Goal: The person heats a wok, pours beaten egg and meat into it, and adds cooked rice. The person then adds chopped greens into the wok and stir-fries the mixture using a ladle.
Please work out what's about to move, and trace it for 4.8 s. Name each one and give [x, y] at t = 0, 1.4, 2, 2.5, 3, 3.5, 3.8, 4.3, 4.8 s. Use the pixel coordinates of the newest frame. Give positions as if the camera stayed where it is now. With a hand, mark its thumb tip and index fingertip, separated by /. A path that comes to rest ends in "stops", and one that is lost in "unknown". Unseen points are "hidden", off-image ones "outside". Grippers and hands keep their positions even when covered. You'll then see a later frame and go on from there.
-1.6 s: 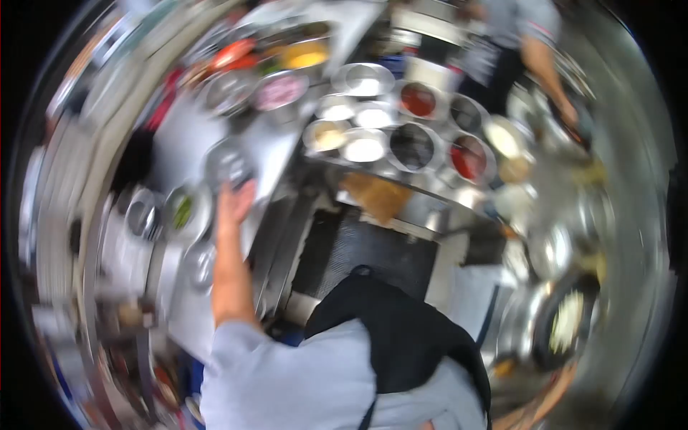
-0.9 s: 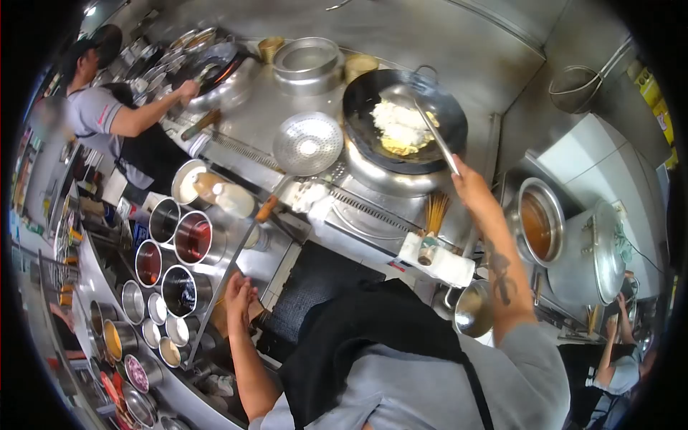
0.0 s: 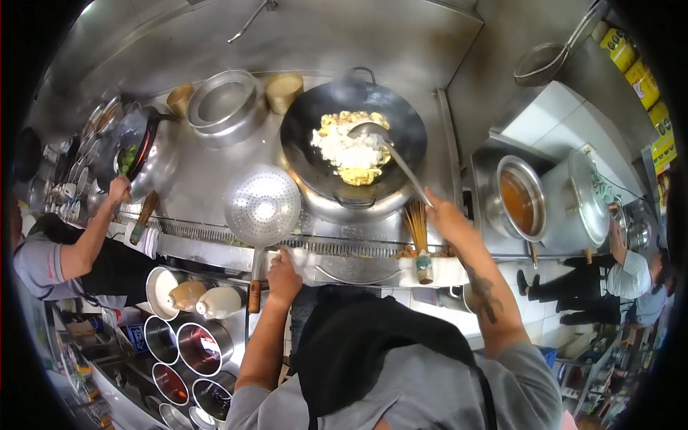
black wok: [354, 140] [353, 139] [351, 161] [352, 167] [355, 142] stops
steel ladle with wooden handle: [398, 161] [388, 171] [392, 182] [401, 186] [410, 154] [379, 157] [393, 151] [401, 147] [360, 156]
white cloth: [290, 259] [340, 201] [343, 227] [342, 258] [336, 201] stops
left hand: [294, 275]/[281, 249] [351, 193]/[352, 193] [356, 212]/[362, 212] [354, 255]/[355, 254] [345, 196]/[346, 197] stops
right hand: [431, 209]/[430, 189] [426, 232]/[426, 213] [438, 239]/[436, 218] [443, 233]/[444, 212] [428, 199]/[418, 193] [403, 194]/[403, 185] [413, 185]/[416, 177] [415, 187]/[419, 181] [381, 193]/[381, 194]

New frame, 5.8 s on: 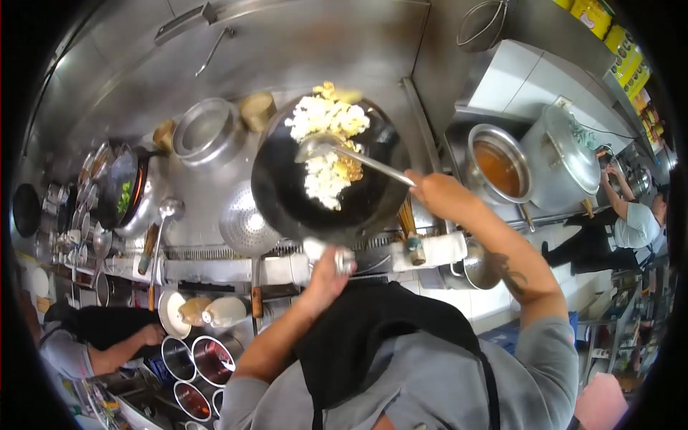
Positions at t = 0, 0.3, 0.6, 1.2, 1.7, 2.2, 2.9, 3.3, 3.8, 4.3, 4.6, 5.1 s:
black wok: [331, 169] [326, 166] [327, 160] [323, 143] [325, 159] [328, 168] [327, 155] [320, 153] [321, 163] [314, 142] stops
steel ladle with wooden handle: [363, 161] [365, 186] [381, 178] [347, 162] [362, 166] [370, 170] [369, 175] [364, 163] [366, 144] [349, 134] [335, 79] [307, 86]
white cloth: [330, 255] [320, 217] [324, 234] [316, 199] [321, 210] [325, 223] [313, 210] [310, 213] [313, 236] [309, 197] stops
left hand: [336, 237]/[341, 236] [328, 203]/[330, 203] [329, 226]/[331, 226] [323, 192]/[325, 191] [328, 202]/[332, 204] [329, 215]/[331, 216] [320, 202]/[323, 202] [317, 201]/[321, 204] [320, 230]/[322, 230] [319, 192]/[321, 191] stops
right hand: [415, 191]/[411, 175] [432, 209]/[423, 196] [438, 203]/[433, 190] [384, 187]/[385, 189] [416, 198]/[414, 184] [428, 196]/[422, 183] [419, 196]/[414, 186] [422, 202]/[417, 181] [412, 199]/[411, 181] [411, 123]/[413, 115] [335, 9]/[343, 21] [294, 35]/[303, 39]

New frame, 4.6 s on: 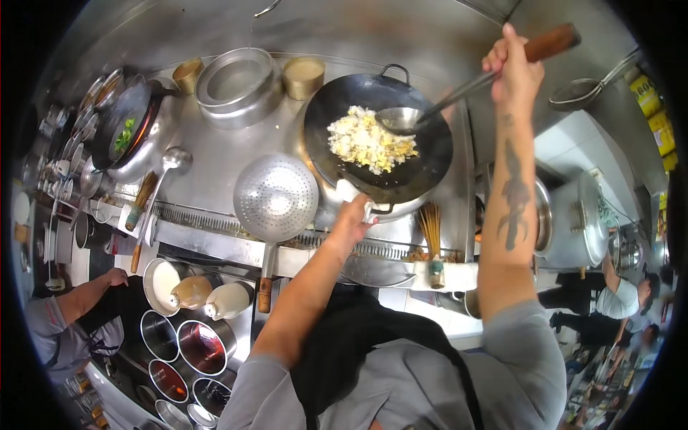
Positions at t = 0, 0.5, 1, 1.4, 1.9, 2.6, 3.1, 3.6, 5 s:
black wok: [377, 139] [378, 138] [376, 139] [374, 174] [380, 165] [379, 138] [377, 137] [373, 138] [384, 163]
steel ladle with wooden handle: [457, 95] [417, 85] [404, 104] [453, 103] [438, 116] [448, 96] [407, 91] [389, 95] [441, 127]
white cloth: [355, 198] [355, 198] [355, 198] [364, 244] [356, 223] [353, 195] [354, 195] [354, 196] [368, 220]
left hand: [367, 195]/[371, 194] [368, 195]/[371, 194] [369, 192]/[372, 194] [383, 236]/[390, 233] [376, 215]/[382, 216] [367, 196]/[370, 197] [368, 195]/[371, 194] [370, 195]/[370, 195] [381, 213]/[389, 211]
right hand: [493, 25]/[493, 41] [427, 22]/[433, 31] [407, 47]/[414, 57] [505, 28]/[505, 38] outside/[500, 12] [510, 28]/[508, 39] [406, 28]/[412, 39] [386, 42]/[393, 56] [468, 53]/[467, 70]

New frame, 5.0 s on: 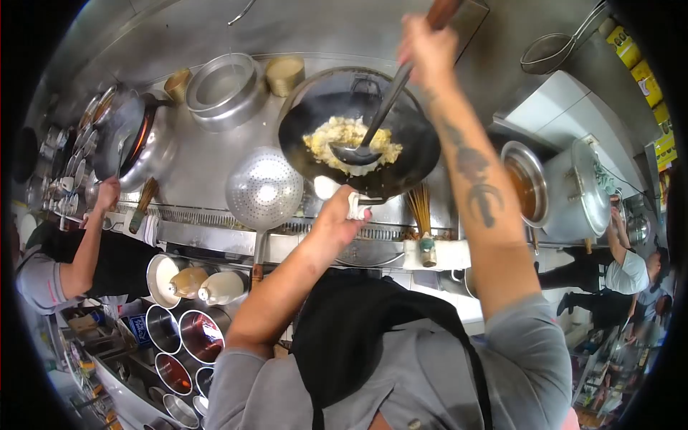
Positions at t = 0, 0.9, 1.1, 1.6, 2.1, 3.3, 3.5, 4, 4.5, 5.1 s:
black wok: [359, 143] [357, 123] stops
steel ladle with wooden handle: [391, 95] [372, 83] [383, 63] [374, 75] [362, 87] [443, 86] [427, 90] [405, 79] [354, 76] [390, 107]
white cloth: [341, 196] [303, 256] [277, 316] [292, 366] [282, 347] [280, 332] [278, 314] [328, 210] [336, 182] [340, 180]
left hand: [353, 188]/[361, 185] [316, 253]/[315, 253] [287, 317]/[276, 312] [303, 363]/[296, 361] [292, 347]/[287, 346] [292, 336]/[286, 336] [285, 310]/[284, 311] [314, 191]/[337, 196] [347, 169]/[353, 172] [352, 177]/[353, 177]
right hand: [405, 21]/[408, 36] [371, 34]/[376, 44] [392, 3]/[394, 13] [384, 10]/[391, 19] [366, 24]/[378, 36] [484, 37]/[482, 44] [471, 34]/[469, 38] [424, 25]/[427, 31] [354, 34]/[362, 45] [394, 58]/[401, 72]

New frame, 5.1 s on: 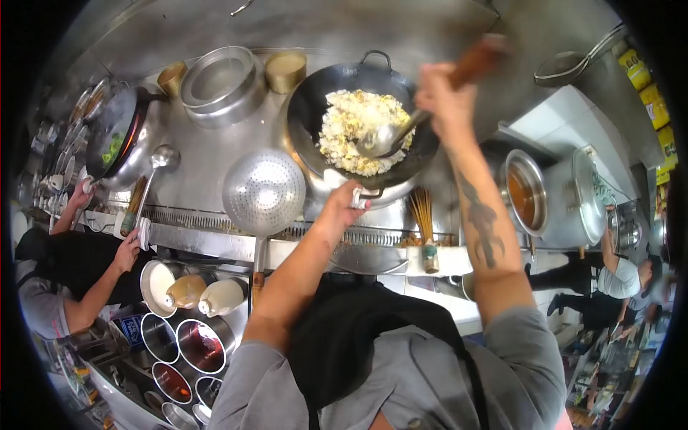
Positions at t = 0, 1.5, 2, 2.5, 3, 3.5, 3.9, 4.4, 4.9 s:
black wok: [363, 127] [362, 124] [361, 124] [359, 125] [357, 158] [364, 152] [365, 151] [362, 126] [361, 127]
steel ladle with wooden handle: [415, 119] [421, 82] [389, 78] [358, 84] [429, 92] [439, 88] [461, 75] [410, 75] [379, 88]
white cloth: [346, 187] [341, 186] [340, 184] [340, 183] [348, 223] [349, 216] [349, 241] [343, 186] [343, 187]
left hand: [359, 184]/[360, 184] [354, 183]/[357, 183] [354, 182]/[357, 182] [354, 181]/[357, 178] [367, 215]/[375, 214] [367, 207]/[372, 207] [359, 236]/[363, 235] [358, 181]/[360, 181] [359, 182]/[360, 184]
right hand: [423, 67]/[429, 82] [463, 23]/[462, 36] [377, 7]/[388, 19] [356, 32]/[366, 42] [495, 6]/[496, 20] outside outside/[516, 11] [438, 10]/[443, 26] [363, 29]/[379, 39]

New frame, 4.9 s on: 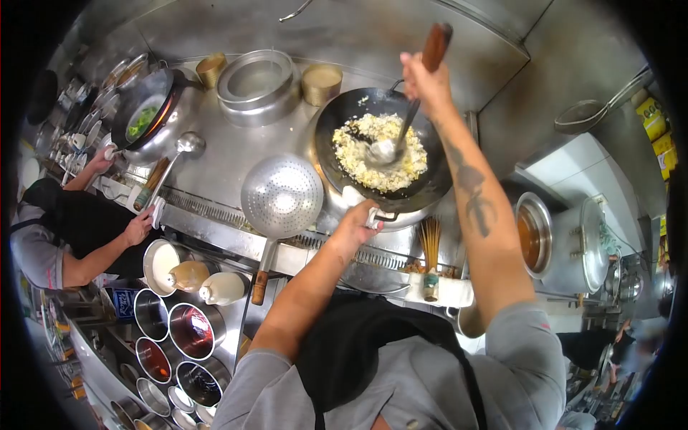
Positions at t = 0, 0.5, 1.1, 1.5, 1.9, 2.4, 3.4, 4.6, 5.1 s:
black wok: [385, 150] [384, 184] [393, 180] [393, 162] [389, 148] [385, 147] [384, 176] [387, 147] [384, 148]
steel ladle with wooden handle: [410, 116] [458, 120] [449, 135] [512, 117] [451, 103] [413, 115] [451, 128] [446, 109] [405, 120]
white cloth: [360, 204] [366, 249] [367, 229] [356, 223] [359, 202] [359, 202] [352, 256] [359, 203] [360, 202]
left hand: [375, 202]/[376, 204] [385, 250]/[389, 252] [386, 231]/[386, 229] [367, 222]/[370, 223] [374, 202]/[377, 203] [375, 201]/[376, 202] [365, 255]/[367, 256] [373, 202]/[377, 202] [376, 204]/[377, 203]
right hand: [403, 59]/[415, 70] [512, 50]/[514, 67] [486, 52]/[486, 69] [600, 47]/[598, 76] [491, 48]/[492, 63] [411, 61]/[418, 72] [481, 62]/[485, 79] [485, 53]/[484, 68] [409, 69]/[416, 81]

